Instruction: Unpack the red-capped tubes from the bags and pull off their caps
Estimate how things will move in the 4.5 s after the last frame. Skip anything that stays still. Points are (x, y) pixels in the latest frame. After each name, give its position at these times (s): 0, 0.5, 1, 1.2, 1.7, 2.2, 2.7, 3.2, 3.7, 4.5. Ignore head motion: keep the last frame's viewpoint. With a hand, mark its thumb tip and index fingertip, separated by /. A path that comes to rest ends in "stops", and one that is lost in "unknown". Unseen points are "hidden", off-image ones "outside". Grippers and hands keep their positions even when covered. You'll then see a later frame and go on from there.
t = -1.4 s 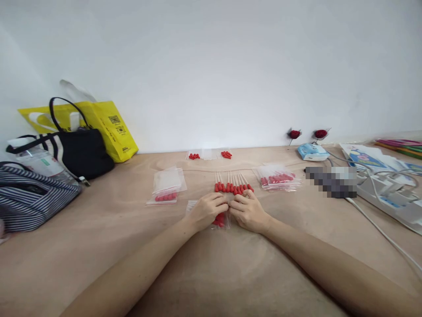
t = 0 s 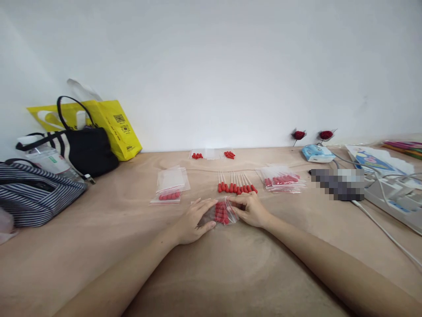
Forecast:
pair of red-capped tubes: hidden hidden (220, 214) (220, 214) (224, 213) (231, 213) (239, 209) (260, 170) (242, 181) (243, 185)
right hand: (229, 209)/(224, 202) (227, 228)/(225, 210) (229, 220)/(230, 216) (228, 216)/(231, 217) (237, 221)/(234, 212) (241, 216)/(240, 215) (247, 212)/(245, 209) (268, 174)/(267, 170) (249, 187)/(241, 184) (246, 201)/(245, 203)

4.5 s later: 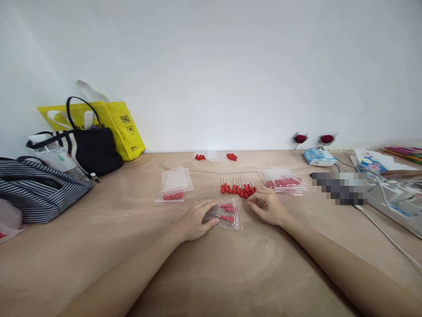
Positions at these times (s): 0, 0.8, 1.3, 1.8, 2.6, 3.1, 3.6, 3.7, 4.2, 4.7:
pair of red-capped tubes: (221, 207) (222, 210) (238, 207) (259, 179) (241, 184) (240, 185) (240, 186) (240, 186) hidden hidden
red-capped tube: (221, 217) (221, 217) (221, 217) (221, 217) (221, 217) (221, 217) (221, 217) (220, 218) (245, 196) (260, 179)
right hand: (249, 202)/(248, 204) (231, 218)/(235, 213) (245, 212)/(244, 209) (268, 180)/(268, 178) (242, 190)/(235, 188) (238, 193)/(233, 189) (233, 225)/(233, 219) (229, 228)/(229, 221) (252, 193)/(251, 192) (263, 184)/(264, 182)

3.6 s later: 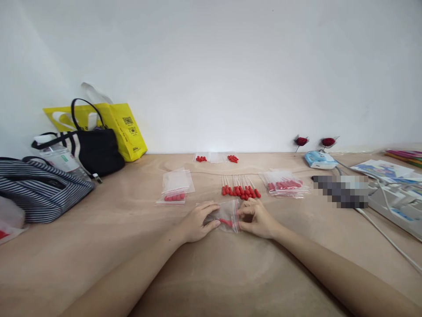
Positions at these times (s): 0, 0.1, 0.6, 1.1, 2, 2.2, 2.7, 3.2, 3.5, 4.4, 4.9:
clear zip bag: (218, 215) (218, 216) (219, 214) (219, 214) (221, 216) (221, 217) (221, 217) (216, 218) (203, 198) (145, 192) (143, 190)
red-capped tube: (220, 220) (221, 220) (247, 198) (262, 181) (255, 188) (255, 189) (255, 188) (255, 188) (255, 188) hidden hidden
left hand: (220, 223)/(222, 209) (219, 222)/(222, 209) (218, 223)/(220, 208) (219, 224)/(221, 208) (220, 227)/(221, 207) (220, 227)/(221, 208) (220, 228)/(221, 207) (214, 214)/(212, 202) (193, 195)/(193, 184) (166, 202)/(170, 201) (179, 198)/(179, 191)
right hand: (234, 227)/(234, 221) (230, 231)/(230, 223) (254, 195)/(253, 194) (264, 186)/(265, 184) (257, 194)/(258, 193) (255, 196)/(256, 194) (237, 220)/(230, 207) (237, 234)/(229, 225) (238, 231)/(230, 222) stops

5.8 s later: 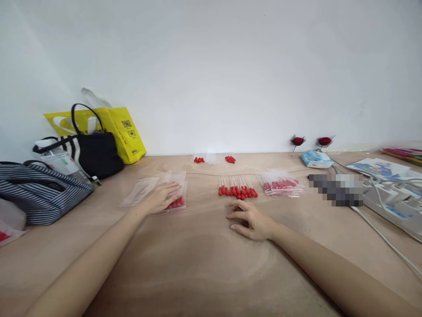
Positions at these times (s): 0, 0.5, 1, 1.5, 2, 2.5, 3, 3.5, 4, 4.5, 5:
clear zip bag: (173, 196) (174, 199) (206, 229) (214, 219) (216, 217) (216, 217) (217, 218) (216, 219) (215, 219) (215, 218) (218, 217)
left hand: (178, 195)/(180, 187) (171, 221)/(179, 201) (194, 242)/(213, 224) (222, 229)/(228, 208) (228, 225)/(230, 205) (228, 226)/(230, 206) (232, 210)/(239, 210) (231, 208)/(233, 212) (230, 209)/(231, 214) (232, 212)/(228, 216) (226, 208)/(231, 204)
right hand: (234, 230)/(227, 220) (234, 231)/(227, 220) (234, 229)/(227, 219) (238, 207)/(241, 213) (231, 218)/(236, 221) unknown

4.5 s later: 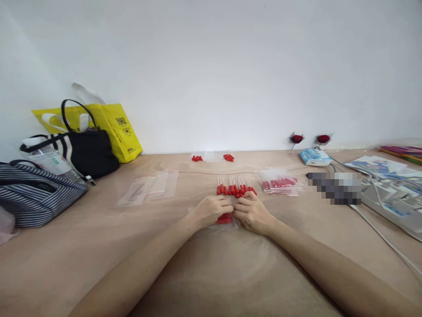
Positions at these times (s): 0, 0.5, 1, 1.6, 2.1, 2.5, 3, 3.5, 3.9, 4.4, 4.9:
pair of red-capped tubes: hidden hidden (220, 222) (220, 222) (236, 214) (250, 200) (230, 178) (224, 184) stops
left hand: (230, 211)/(227, 216) (224, 208)/(230, 204) (215, 227)/(223, 210) (215, 227)/(223, 210) (214, 228)/(220, 210) (212, 227)/(219, 208) (213, 228)/(219, 211) (213, 228)/(218, 212) (213, 228)/(218, 212) (212, 220)/(219, 210) (213, 224)/(222, 210)
right hand: (236, 212)/(236, 221) (243, 215)/(237, 218) (234, 223)/(232, 214) (233, 229)/(234, 221) (247, 217)/(247, 211) (259, 196)/(260, 192) (233, 181)/(234, 181) (223, 189)/(223, 189) (227, 192)/(228, 192) (230, 218)/(232, 215) (230, 225)/(234, 218)

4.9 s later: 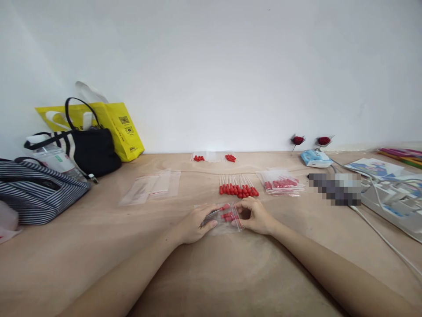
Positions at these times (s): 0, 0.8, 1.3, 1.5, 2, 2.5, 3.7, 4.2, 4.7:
pair of red-capped tubes: (223, 217) (241, 212) (244, 187) (224, 193) (213, 186) stops
red-capped tube: (220, 210) (220, 210) (220, 210) (220, 210) (220, 210) (220, 210) (220, 210) (223, 214) (257, 192)
left hand: (217, 223)/(225, 209) (216, 223)/(223, 209) (222, 210)/(224, 204) (226, 193)/(226, 196) (216, 175)/(215, 177) (217, 178)/(216, 179) (220, 227)/(223, 207) (221, 231)/(224, 208) (220, 231)/(223, 209)
right hand: (233, 224)/(237, 217) (250, 217)/(253, 212) (250, 191)/(253, 191) (231, 202)/(237, 203) (244, 205)/(244, 207) (241, 212)/(240, 214) (236, 214)/(232, 210) (230, 218)/(232, 212) (262, 189)/(263, 190)

